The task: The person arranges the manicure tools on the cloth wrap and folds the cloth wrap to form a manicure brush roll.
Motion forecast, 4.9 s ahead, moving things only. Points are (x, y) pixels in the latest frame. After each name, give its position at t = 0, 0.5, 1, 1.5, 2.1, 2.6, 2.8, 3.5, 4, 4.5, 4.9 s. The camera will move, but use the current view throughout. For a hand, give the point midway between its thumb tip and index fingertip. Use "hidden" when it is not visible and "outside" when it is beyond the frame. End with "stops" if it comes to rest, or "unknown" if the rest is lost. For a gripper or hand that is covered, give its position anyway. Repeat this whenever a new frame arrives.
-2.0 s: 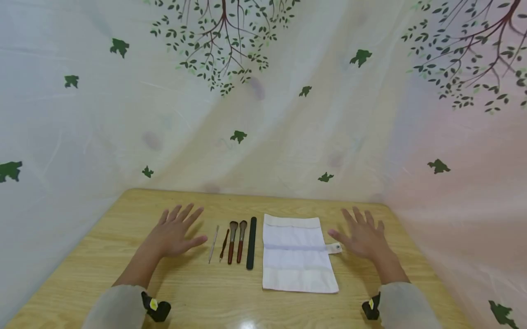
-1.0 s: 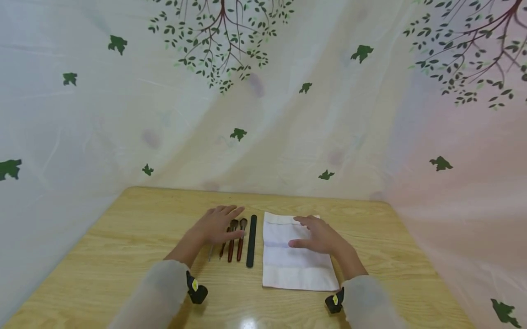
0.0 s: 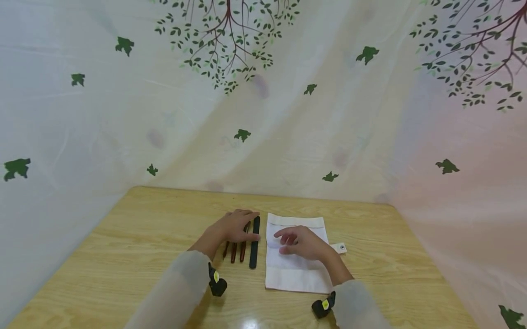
black nail file: (254, 242) (254, 242) (254, 242) (254, 241) (253, 237) (253, 236) (254, 235) (255, 228) (261, 218) (266, 213) (269, 214)
left hand: (261, 224) (261, 225) (261, 224) (263, 225) (262, 218) (264, 218) (265, 218) (262, 204) (261, 193) (262, 188) (265, 189)

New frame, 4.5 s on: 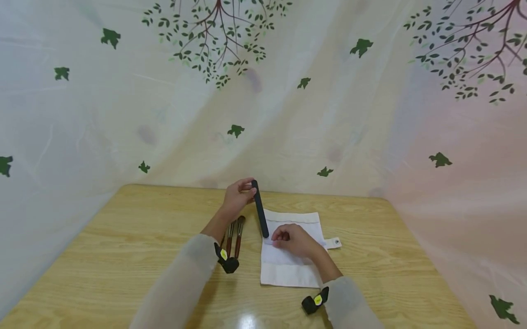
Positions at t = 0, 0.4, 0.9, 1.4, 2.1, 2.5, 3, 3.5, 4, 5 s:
black nail file: (260, 209) (263, 210) (266, 219) (268, 220) (267, 225) (267, 227) (268, 231) (268, 235) (269, 237) (269, 242)
left hand: (256, 184) (260, 186) (265, 194) (268, 198) (268, 203) (268, 205) (270, 208) (270, 210) (270, 212) (270, 217)

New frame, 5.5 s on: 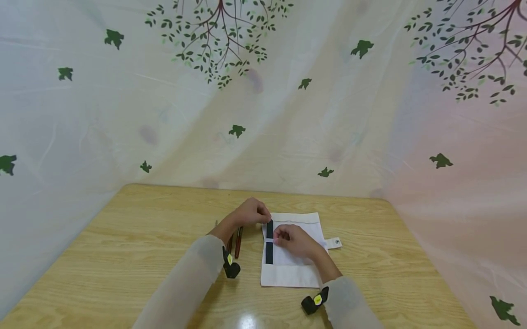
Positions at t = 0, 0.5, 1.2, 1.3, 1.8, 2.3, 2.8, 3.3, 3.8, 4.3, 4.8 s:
red-handled fluffy brush: (239, 239) (239, 239) (239, 239) (239, 239) (239, 239) (239, 239) (239, 237) (245, 238) (252, 239) (250, 237) (248, 227)
left hand: (271, 219) (270, 220) (267, 218) (266, 217) (255, 214) (245, 212) (245, 221) (248, 227) (260, 228) (259, 225) (258, 216)
right hand: (275, 241) (276, 240) (285, 245) stops

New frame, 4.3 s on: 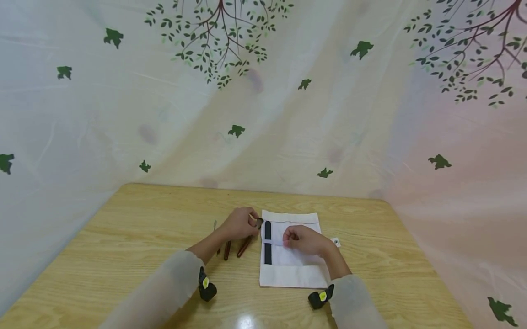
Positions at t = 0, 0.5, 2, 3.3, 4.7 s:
red-handled fluffy brush: (249, 238) (247, 228) (276, 221) (279, 231) (280, 244)
left hand: (258, 226) (257, 217) (277, 203) (282, 215) (282, 221)

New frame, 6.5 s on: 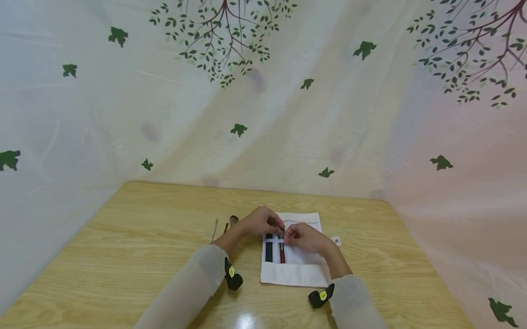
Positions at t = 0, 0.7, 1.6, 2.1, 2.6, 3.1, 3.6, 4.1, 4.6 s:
red-handled fluffy brush: (233, 221) (233, 221) (233, 221) (233, 221) (233, 221) (233, 221) (233, 221) (230, 236) (236, 237)
left hand: (283, 231) (283, 231) (283, 231) (283, 232) (283, 232) (278, 223) (255, 215) (239, 220) (242, 227)
right hand: (288, 242) (299, 243) stops

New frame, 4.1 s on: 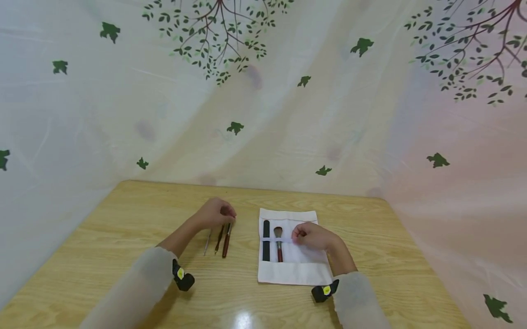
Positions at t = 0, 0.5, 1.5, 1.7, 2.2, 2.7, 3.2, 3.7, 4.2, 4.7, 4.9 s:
red-handled fluffy brush: (227, 236) (233, 236) (236, 233) (239, 231) (251, 219) (271, 210) (281, 212) (286, 217) (287, 222) (289, 227) (289, 230)
left hand: (236, 219) (239, 226) (246, 222) (247, 219) (258, 209) (272, 201) (282, 202) (285, 205) (287, 207) (289, 212) (291, 215)

